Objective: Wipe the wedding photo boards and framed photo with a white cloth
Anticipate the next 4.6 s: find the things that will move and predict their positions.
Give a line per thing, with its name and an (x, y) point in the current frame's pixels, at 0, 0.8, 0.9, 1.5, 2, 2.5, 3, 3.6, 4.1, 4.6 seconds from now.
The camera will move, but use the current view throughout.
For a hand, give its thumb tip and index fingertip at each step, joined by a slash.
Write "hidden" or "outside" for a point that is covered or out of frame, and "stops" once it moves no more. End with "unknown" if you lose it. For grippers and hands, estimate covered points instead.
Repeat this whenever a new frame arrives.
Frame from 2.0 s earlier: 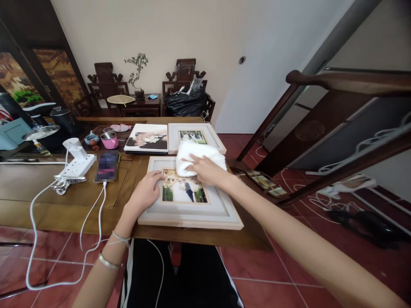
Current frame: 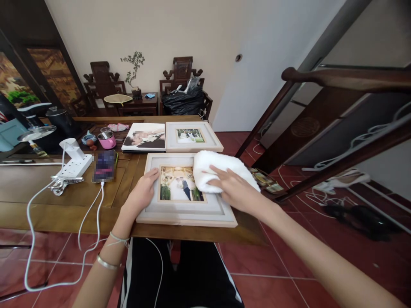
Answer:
white cloth: (222, 172) (224, 198) (209, 197) (231, 200) (196, 199) (210, 150) (215, 204) (202, 165) (200, 181) (202, 187)
left hand: (149, 184)/(163, 172) (159, 179)/(163, 172) stops
right hand: (231, 192)/(206, 187) (233, 230)/(201, 221) (212, 224)/(185, 216) (236, 231)/(208, 224) (196, 223)/(176, 219) (217, 170)/(198, 163) (231, 231)/(199, 223) (205, 184)/(186, 177) (204, 201)/(180, 192) (206, 207)/(181, 203)

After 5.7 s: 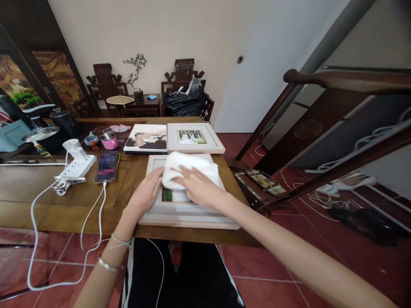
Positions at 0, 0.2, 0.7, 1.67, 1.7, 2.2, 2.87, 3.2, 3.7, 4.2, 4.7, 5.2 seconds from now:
white cloth: (190, 171) (180, 162) (182, 197) (199, 212) (208, 213) (186, 143) (220, 157) (238, 198) (217, 159) (234, 196) (220, 168) (231, 192)
right hand: (191, 188)/(171, 182) (173, 181)/(161, 175) (180, 220)/(162, 220) (188, 241)/(172, 232) (199, 242)/(180, 233) (187, 164)/(170, 160) (222, 167)/(205, 171) (239, 215)/(212, 212) (217, 173)/(201, 169) (241, 217)/(212, 209) (224, 184)/(204, 178) (242, 217)/(212, 208)

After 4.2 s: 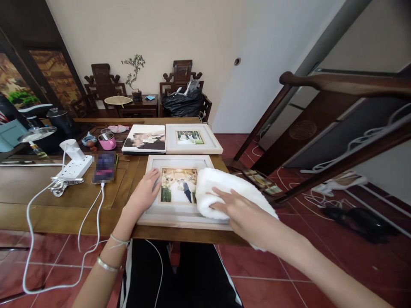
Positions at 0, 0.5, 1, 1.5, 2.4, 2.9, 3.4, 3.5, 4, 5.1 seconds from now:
white cloth: (232, 196) (219, 169) (229, 192) (226, 185) (221, 183) (206, 163) (218, 210) (215, 208) (205, 167) (211, 199)
right hand: (239, 217)/(210, 209) (222, 185)/(203, 179) (240, 217)/(210, 208) (235, 207)/(208, 201) (224, 205)/(200, 199) (207, 182)/(189, 172) (228, 229)/(197, 224) (227, 228)/(194, 219) (207, 181)/(189, 178) (222, 220)/(189, 217)

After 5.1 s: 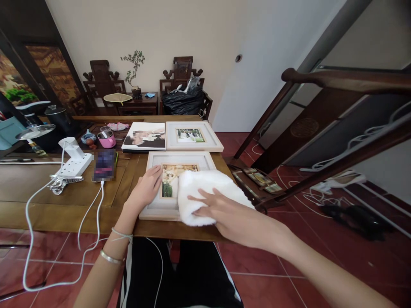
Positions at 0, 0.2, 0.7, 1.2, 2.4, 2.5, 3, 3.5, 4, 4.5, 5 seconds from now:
white cloth: (212, 197) (204, 188) (195, 173) (190, 163) (196, 201) (217, 204) (189, 201) (246, 200) (221, 163) (223, 179) (180, 154)
right hand: (223, 217)/(190, 214) (215, 208)/(184, 201) (199, 193)/(176, 190) (186, 181)/(169, 174) (205, 228)/(176, 225) (229, 231)/(193, 227) (196, 229)/(173, 228) (265, 228)/(237, 228) (226, 180)/(204, 176) (235, 198)/(207, 183) (183, 168)/(168, 167)

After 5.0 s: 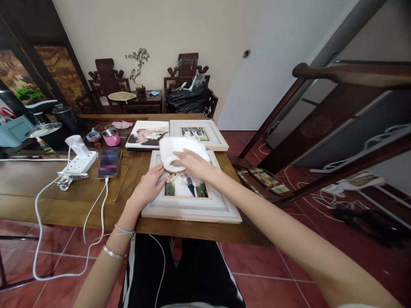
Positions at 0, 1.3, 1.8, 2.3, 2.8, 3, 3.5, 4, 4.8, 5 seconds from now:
white cloth: (184, 153) (217, 167) (210, 174) (211, 194) (189, 156) (189, 178) (182, 163) (212, 200) (196, 151) (225, 155)
left hand: (167, 179)/(170, 170) (167, 179)/(168, 169) (166, 179)/(168, 169) (166, 179)/(168, 168) (164, 175)/(166, 161) (164, 174)/(166, 162) (165, 174)/(164, 158) (167, 178)/(169, 169) stops
right hand: (186, 167)/(171, 166) (213, 183)/(198, 178) (210, 193)/(188, 182) (219, 214)/(187, 210) (188, 177)/(171, 170) (195, 194)/(170, 195) (177, 183)/(161, 179) (228, 217)/(197, 223) (196, 164)/(184, 166) (224, 167)/(206, 171)

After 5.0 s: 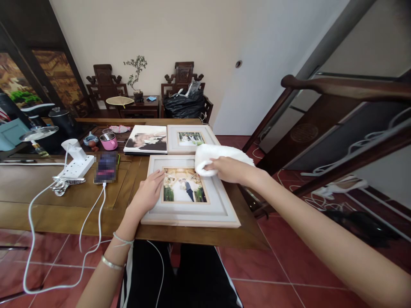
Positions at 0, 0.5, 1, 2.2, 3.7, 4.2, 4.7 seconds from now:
white cloth: (222, 160) (216, 190) (183, 185) (191, 198) (245, 221) stops
framed wedding photo, golden backdrop: (184, 187) (185, 186) (185, 186) (184, 185) (216, 135) (251, 135) (268, 135)
framed wedding photo, green backdrop: (191, 139) hidden hidden hidden hidden (195, 134) (199, 132)
left hand: (163, 182)/(169, 175) (163, 182)/(169, 174) (160, 175)/(161, 165) (157, 180)/(153, 172) (177, 125)/(184, 132) (188, 147)/(189, 149) (188, 143)/(185, 141)
right hand: (221, 171)/(204, 175) (217, 201)/(192, 194) (184, 207)/(161, 205) (204, 227)/(174, 225) (258, 154)/(252, 149) (293, 155)/(289, 146) (319, 159)/(315, 146)

